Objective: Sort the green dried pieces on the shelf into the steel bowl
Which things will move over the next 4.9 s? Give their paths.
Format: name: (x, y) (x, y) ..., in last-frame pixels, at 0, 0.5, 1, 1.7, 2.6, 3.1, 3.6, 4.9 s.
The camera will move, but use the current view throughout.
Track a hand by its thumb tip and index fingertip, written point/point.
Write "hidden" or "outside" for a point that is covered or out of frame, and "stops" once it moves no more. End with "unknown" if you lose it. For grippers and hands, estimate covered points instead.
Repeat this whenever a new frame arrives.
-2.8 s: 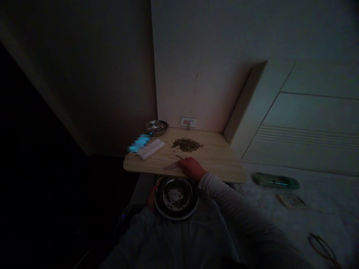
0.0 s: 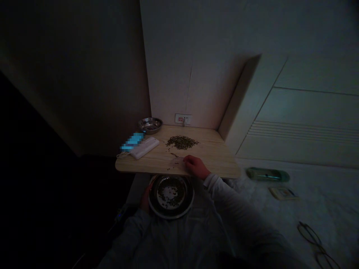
clear plastic protractor: (178, 161) (167, 165) (169, 167) (167, 167) (180, 154) (178, 155) (176, 156) (176, 162)
right hand: (187, 164)/(183, 163) (176, 164)/(172, 163) (176, 166)/(173, 165) (175, 166)/(172, 165) (188, 157)/(185, 156) (186, 157)/(182, 156) (185, 158)/(182, 156) (184, 161)/(181, 161)

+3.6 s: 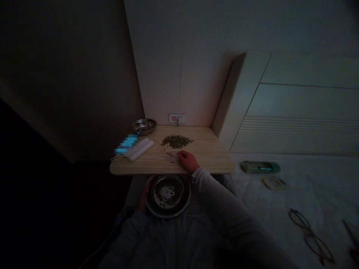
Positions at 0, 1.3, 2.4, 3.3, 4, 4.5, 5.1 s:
clear plastic protractor: (172, 156) (171, 162) (172, 162) (171, 166) (175, 158) (173, 162) (174, 162)
right hand: (180, 157)/(177, 156) (180, 161)/(176, 160) (180, 162)/(177, 161) (178, 166)/(176, 165) (182, 159)/(179, 159) stops

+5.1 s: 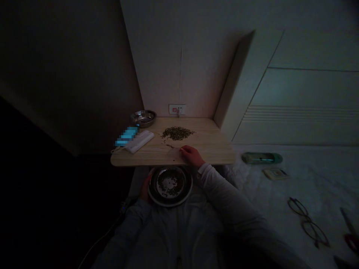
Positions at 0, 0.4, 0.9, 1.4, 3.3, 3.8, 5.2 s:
clear plastic protractor: (174, 153) (173, 155) (174, 151) (175, 145) (162, 149) (162, 150) (165, 148)
right hand: (182, 152)/(179, 152) (181, 153)/(179, 153) (182, 152)/(179, 151) (183, 147)/(180, 146) (169, 150)/(166, 149) (170, 151)/(167, 148) (173, 151)/(169, 148)

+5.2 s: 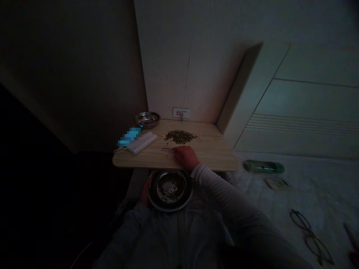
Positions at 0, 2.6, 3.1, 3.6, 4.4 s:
clear plastic protractor: (168, 151) (165, 157) (164, 160) (166, 156) (167, 158)
right hand: (176, 154)/(172, 151) (174, 159)/(169, 156) (172, 160)/(169, 158) (174, 157)/(171, 155) (176, 159)/(172, 156)

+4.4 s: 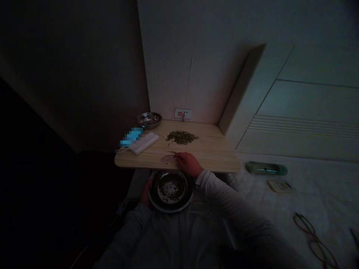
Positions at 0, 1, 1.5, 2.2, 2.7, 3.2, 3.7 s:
clear plastic protractor: (169, 159) (170, 159) (171, 162) (185, 148) (181, 148) (180, 149) (179, 151)
right hand: (177, 160)/(173, 157) (180, 158)/(176, 156) (179, 160)/(175, 159) (192, 148)/(189, 146) (188, 148)/(185, 145) (188, 149)/(185, 147) (188, 150)/(184, 148)

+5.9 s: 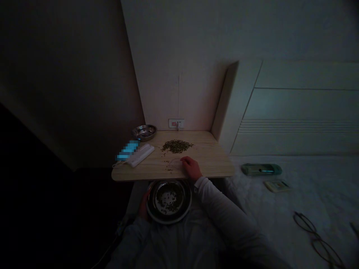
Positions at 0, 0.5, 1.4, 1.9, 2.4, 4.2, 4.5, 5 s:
clear plastic protractor: (175, 164) (182, 165) (182, 172) (171, 162) (169, 165) (176, 163) stops
left hand: (153, 189)/(158, 184) (159, 187)/(164, 184) (158, 188)/(164, 185) unknown
right hand: (184, 162)/(180, 161) (191, 164)/(188, 162) (191, 170)/(188, 170) (178, 161)/(175, 160) (176, 163)/(173, 162) (184, 161)/(182, 162) stops

